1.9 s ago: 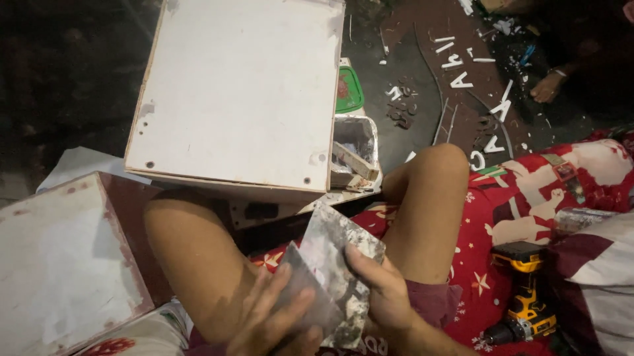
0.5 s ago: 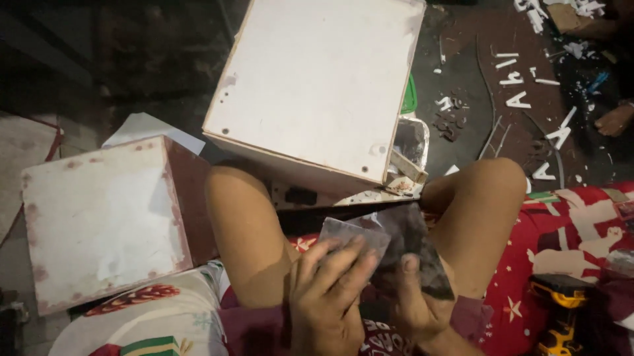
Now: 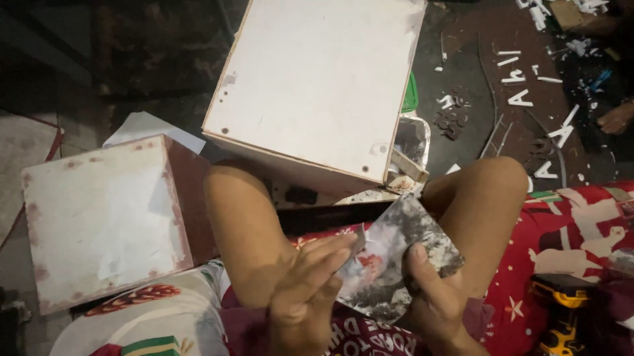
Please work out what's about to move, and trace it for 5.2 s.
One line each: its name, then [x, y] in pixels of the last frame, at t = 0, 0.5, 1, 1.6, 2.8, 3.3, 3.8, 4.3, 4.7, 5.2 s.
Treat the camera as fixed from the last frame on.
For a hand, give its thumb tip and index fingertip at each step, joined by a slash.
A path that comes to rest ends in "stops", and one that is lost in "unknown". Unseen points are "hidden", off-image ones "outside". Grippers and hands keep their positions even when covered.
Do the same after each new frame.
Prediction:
small gray putty scraper: [339, 259] [323, 254] [306, 256] [334, 252] [334, 258] [319, 290] [289, 287] [343, 258] [320, 254] [327, 265]
large stained metal putty scraper: [398, 259] [400, 258] [419, 253] [400, 247] [406, 257] [407, 254] [389, 265] [407, 258] [395, 255] [390, 249]
left hand: [343, 281]/[351, 255] [331, 287]/[347, 254] [311, 284]/[323, 252] [343, 276]/[353, 249] [333, 286]/[349, 260] [297, 292]/[291, 260] [263, 297]/[269, 261] [339, 291]/[360, 268] [339, 279]/[340, 265] [342, 285]/[347, 270]
right hand: [421, 256]/[406, 248] [419, 258]/[405, 239] [433, 261]/[430, 234] [405, 257]/[391, 258] [430, 255]/[423, 226] [422, 269]/[410, 250] [394, 277]/[392, 294] [425, 252]/[410, 251] [406, 266]/[394, 274] [396, 256]/[385, 271]

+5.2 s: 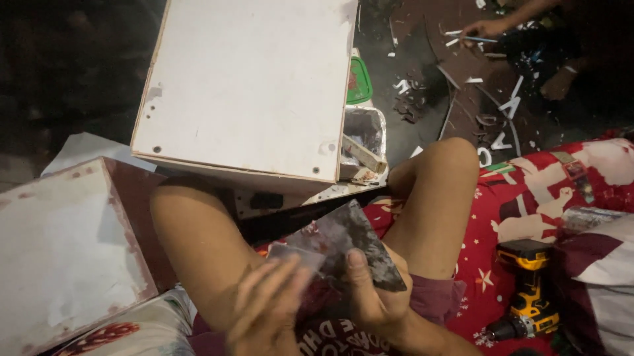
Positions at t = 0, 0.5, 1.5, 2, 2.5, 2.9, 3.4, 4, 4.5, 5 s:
small gray putty scraper: [287, 274] [298, 273] [235, 291] [256, 301] [306, 279] [266, 272] [297, 271] [300, 271] [304, 271] [270, 274]
large stained metal putty scraper: [347, 251] [344, 247] [366, 241] [329, 278] [350, 256] [360, 252] [349, 253] [346, 252] [350, 265] [385, 250]
left hand: [306, 293]/[309, 277] [312, 299]/[322, 278] [267, 303]/[268, 273] [230, 305]/[222, 281] [326, 322]/[329, 308] [277, 303]/[284, 276] [321, 297]/[326, 269] [325, 294]/[328, 270] [321, 309]/[309, 295] [266, 298]/[279, 274]
right hand: [353, 258]/[345, 274] [344, 256]/[335, 258] [396, 240]/[385, 222] [324, 291]/[319, 298] [365, 248]/[346, 234] [383, 244]/[366, 240] [351, 261]/[336, 259] [341, 259]/[324, 252] [363, 257]/[346, 245] [412, 243]/[404, 214]

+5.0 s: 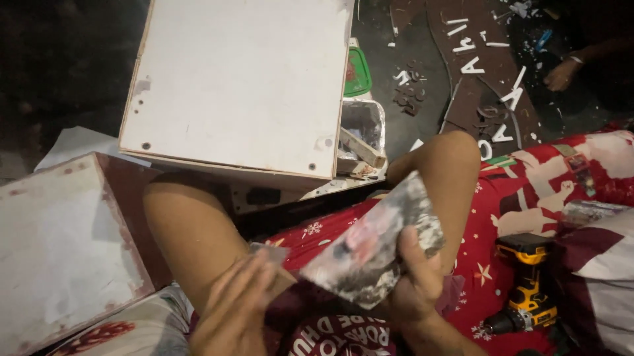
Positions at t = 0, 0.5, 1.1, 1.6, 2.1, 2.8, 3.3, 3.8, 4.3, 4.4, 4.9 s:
small gray putty scraper: [263, 272] [264, 296] [302, 273] [285, 265] [277, 259] [287, 281] [286, 283] [274, 289] [265, 306] [285, 305] [284, 285]
large stained metal putty scraper: [378, 247] [340, 270] [352, 248] [375, 243] [361, 243] [359, 257] [375, 246] [354, 253] [379, 217] [366, 224] [353, 237]
left hand: [259, 297]/[272, 272] [240, 301]/[227, 269] [324, 312]/[330, 298] [314, 290]/[314, 263] [301, 285]/[302, 254] [287, 296]/[293, 258] [293, 294]/[304, 271] [264, 316]/[271, 275] [247, 315]/[238, 275] [265, 315]/[254, 274] [264, 287]/[256, 254]
right hand: [406, 239]/[397, 210] [337, 282]/[336, 298] [370, 242]/[354, 228] [387, 254]/[377, 259] [372, 254]/[365, 242] [379, 248]/[364, 233] [402, 235]/[390, 217] [375, 239]/[365, 241] [410, 221]/[412, 185] [401, 232]/[386, 203] [357, 248]/[352, 255]

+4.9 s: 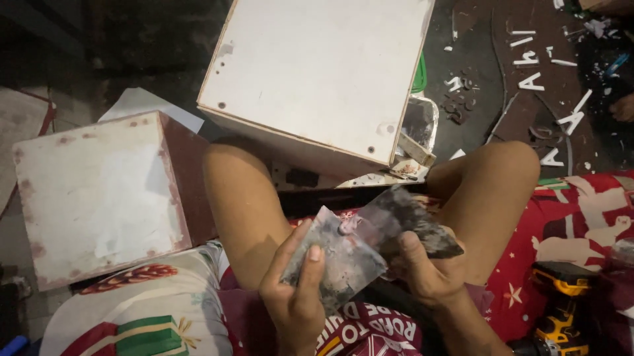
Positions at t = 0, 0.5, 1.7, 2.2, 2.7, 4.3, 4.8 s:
small gray putty scraper: [333, 260] [316, 266] [357, 240] [359, 238] [324, 244] [351, 248] [330, 214]
large stained metal putty scraper: [404, 227] [388, 241] [413, 245] [410, 246] [402, 247] [409, 224] [439, 225]
left hand: [315, 258]/[310, 226] [311, 294]/[318, 291] [378, 274]/[388, 242] [367, 270]/[383, 237] [315, 263]/[316, 231] [370, 270]/[384, 247] [317, 257]/[318, 220]
right hand: [408, 239]/[400, 245] [424, 224]/[397, 210] [407, 255]/[406, 236] [405, 254]/[407, 230] [422, 242]/[419, 222] [417, 232]/[412, 227] [492, 292]/[498, 259]

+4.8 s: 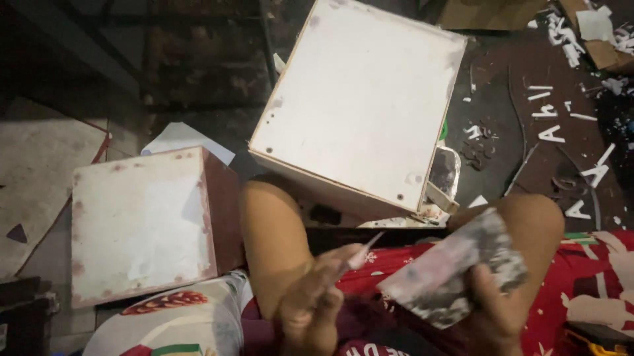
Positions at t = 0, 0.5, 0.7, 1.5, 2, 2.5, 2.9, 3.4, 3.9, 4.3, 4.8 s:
small gray putty scraper: [352, 259] [376, 269] [377, 272] [347, 288] [296, 276] [307, 272] [314, 269] [323, 283] [343, 291] [314, 265] [358, 283]
large stained metal putty scraper: [456, 269] [451, 261] [459, 263] [427, 260] [386, 297] [403, 291] [437, 318] [418, 288] [411, 282] [416, 271] [414, 267]
left hand: [339, 300]/[341, 264] [380, 294]/[392, 273] [372, 293]/[390, 272] [328, 288]/[325, 256] [278, 283]/[274, 237] outside [293, 268]/[293, 232] [301, 307]/[301, 268] [346, 309]/[348, 276] [317, 294]/[318, 257] [385, 312]/[394, 284]
right hand: [513, 343]/[517, 307] [483, 308]/[498, 316] [460, 277]/[463, 279] [429, 272]/[422, 256] [397, 292]/[397, 263] [407, 269]/[397, 282] [396, 305]/[383, 285] [448, 274]/[424, 257] [430, 274]/[422, 293] [435, 280]/[423, 278] [415, 278]/[407, 285]

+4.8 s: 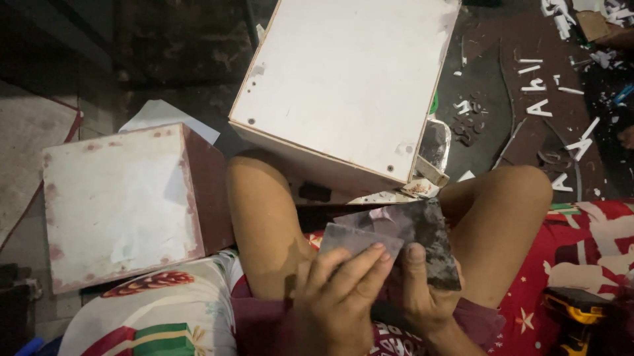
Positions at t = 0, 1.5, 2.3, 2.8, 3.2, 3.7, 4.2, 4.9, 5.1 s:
small gray putty scraper: [355, 257] [362, 244] [359, 249] [362, 247] [354, 244] [320, 239] [331, 270] [330, 247] [329, 247]
large stained metal putty scraper: [411, 242] [406, 263] [418, 244] [417, 247] [406, 256] [430, 244] [398, 272] [427, 254] [429, 250]
left hand: [382, 285]/[391, 258] [360, 277]/[379, 253] [389, 276]/[393, 245] [377, 270]/[389, 240] [349, 277]/[365, 267] [310, 269]/[334, 240] [310, 266]/[307, 242] [332, 267]/[349, 247] [347, 286]/[354, 257]
right hand: [412, 252]/[403, 260] [428, 259]/[414, 249] [422, 259]/[415, 241] [418, 256]/[406, 267] [428, 249]/[413, 230] [456, 240]/[445, 219] [396, 280]/[391, 293] [456, 258]/[469, 222] [447, 260]/[439, 253]

